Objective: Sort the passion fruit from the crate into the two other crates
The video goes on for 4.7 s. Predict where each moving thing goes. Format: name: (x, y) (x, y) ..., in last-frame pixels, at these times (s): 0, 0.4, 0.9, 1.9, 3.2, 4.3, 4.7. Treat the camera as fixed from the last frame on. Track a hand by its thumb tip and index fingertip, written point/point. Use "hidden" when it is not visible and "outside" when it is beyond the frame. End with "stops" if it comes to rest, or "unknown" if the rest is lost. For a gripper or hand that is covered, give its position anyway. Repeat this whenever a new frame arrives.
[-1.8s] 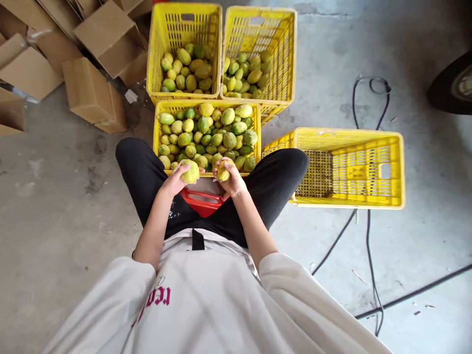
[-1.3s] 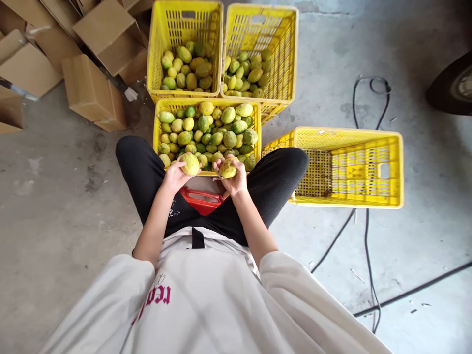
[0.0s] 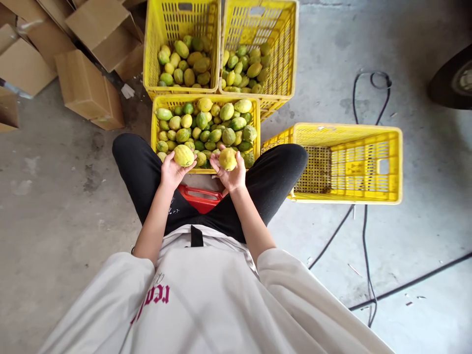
round yellow passion fruit: (184, 155) (177, 161) (183, 156) (191, 158) (187, 165) (195, 170) (193, 169)
blemished yellow passion fruit: (228, 158) (224, 161) (225, 165) (228, 164) (218, 165) stops
left hand: (175, 147)/(183, 149) (169, 146)/(176, 154) (173, 148)/(183, 146) (183, 151)/(188, 149) (186, 152)/(189, 152) (199, 160)/(193, 160) (197, 157)/(196, 161)
right hand: (231, 150)/(226, 149) (227, 153)/(227, 150) (225, 153)/(226, 154) (232, 152)/(229, 152) (218, 159)/(218, 155) (216, 157)/(213, 154) (215, 156)/(213, 155)

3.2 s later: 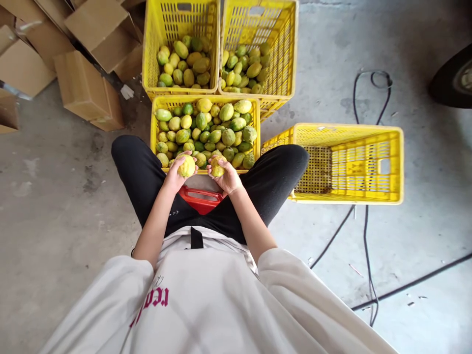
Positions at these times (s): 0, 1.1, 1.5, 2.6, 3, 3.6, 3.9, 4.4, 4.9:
left hand: (186, 153)/(188, 153) (198, 161)/(193, 161) (196, 158)/(195, 162) (185, 157)/(186, 151) (190, 159)/(187, 155) (191, 160)/(193, 153) (190, 156)/(187, 155) (186, 156)/(190, 147) (188, 153)/(189, 152)

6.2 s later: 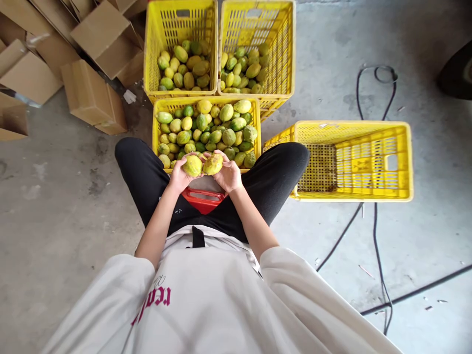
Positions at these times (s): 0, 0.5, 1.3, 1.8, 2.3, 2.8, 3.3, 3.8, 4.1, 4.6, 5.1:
left hand: (187, 154)/(193, 152) (191, 155)/(195, 157) (188, 155)/(189, 155) (192, 159)/(195, 155) (198, 162)/(193, 158) (190, 159)/(193, 152) (192, 155)/(190, 158) (184, 158)/(186, 156) (187, 158)/(189, 155) (184, 156)/(189, 153) (191, 158)/(188, 157)

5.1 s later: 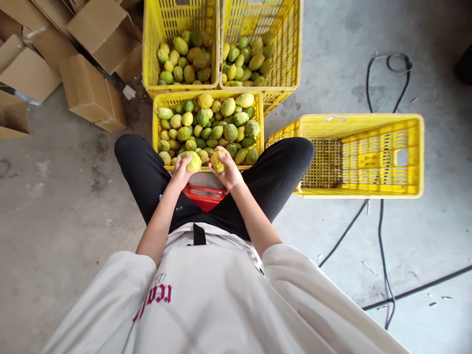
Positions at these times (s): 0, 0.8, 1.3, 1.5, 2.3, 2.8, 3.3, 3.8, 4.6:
left hand: (191, 155)/(188, 154) (186, 150)/(184, 152) (188, 149)/(191, 151) (185, 150)/(191, 151) (193, 155)/(191, 152) (193, 154)/(190, 152) (182, 153)/(186, 152) (188, 154)/(185, 150) (182, 149)/(188, 151)
right hand: (217, 154)/(219, 148) (220, 152)/(220, 149) (229, 146)/(224, 147) (225, 147)/(224, 148) (224, 150)/(224, 148) (221, 150)/(222, 149) (227, 148)/(223, 149) (220, 149)/(221, 152) (226, 149)/(222, 148)

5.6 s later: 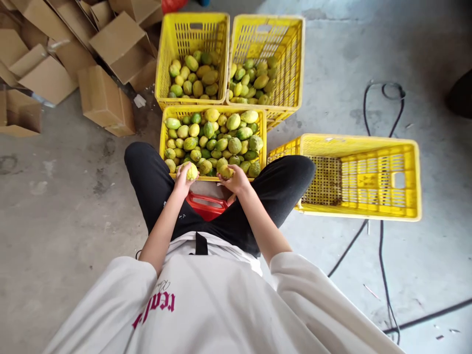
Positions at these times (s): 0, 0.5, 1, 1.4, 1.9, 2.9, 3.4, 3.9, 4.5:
round yellow passion fruit: (190, 172) (193, 170) (190, 81) (190, 81) (190, 81) (190, 81) (190, 81) hidden hidden
yellow-green passion fruit: hidden hidden hidden hidden hidden hidden (202, 151) (226, 154) (218, 157)
left hand: (191, 163)/(188, 164) (190, 160)/(189, 160) (173, 92)/(178, 92) (178, 112)/(176, 109) (186, 134)/(183, 124) (182, 144)/(180, 134) unknown
right hand: (227, 160)/(227, 162) (235, 144)/(231, 144) unknown

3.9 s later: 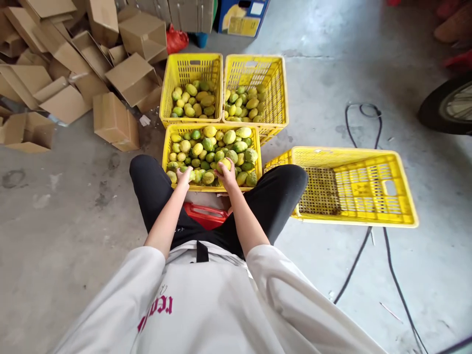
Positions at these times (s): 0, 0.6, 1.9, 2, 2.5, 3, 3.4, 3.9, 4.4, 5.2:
light green passion fruit: (188, 174) (192, 180) (197, 183) (196, 187) (190, 183) (191, 184) (190, 180) (196, 182) stops
yellow-green passion fruit: (224, 166) (218, 167) (220, 176) (222, 181) (218, 175) (222, 175) (222, 173) (221, 175) (222, 172) (224, 170)
left hand: (195, 165)/(187, 166) (196, 170)/(192, 169) (192, 175)/(193, 174) (199, 179)/(195, 177) (183, 179)/(186, 173) (193, 176)/(194, 176) (187, 177)/(188, 175) (189, 179)/(191, 170) (200, 178)/(195, 175) (196, 174)/(194, 174)
right hand: (218, 162)/(225, 161) (219, 158)/(221, 157) (225, 173)/(220, 170) (225, 174)/(218, 173) (226, 176)/(216, 163) (227, 169)/(221, 167) (228, 170)/(220, 167) (231, 171)/(223, 165) (228, 167)/(223, 161) (233, 166)/(225, 159)

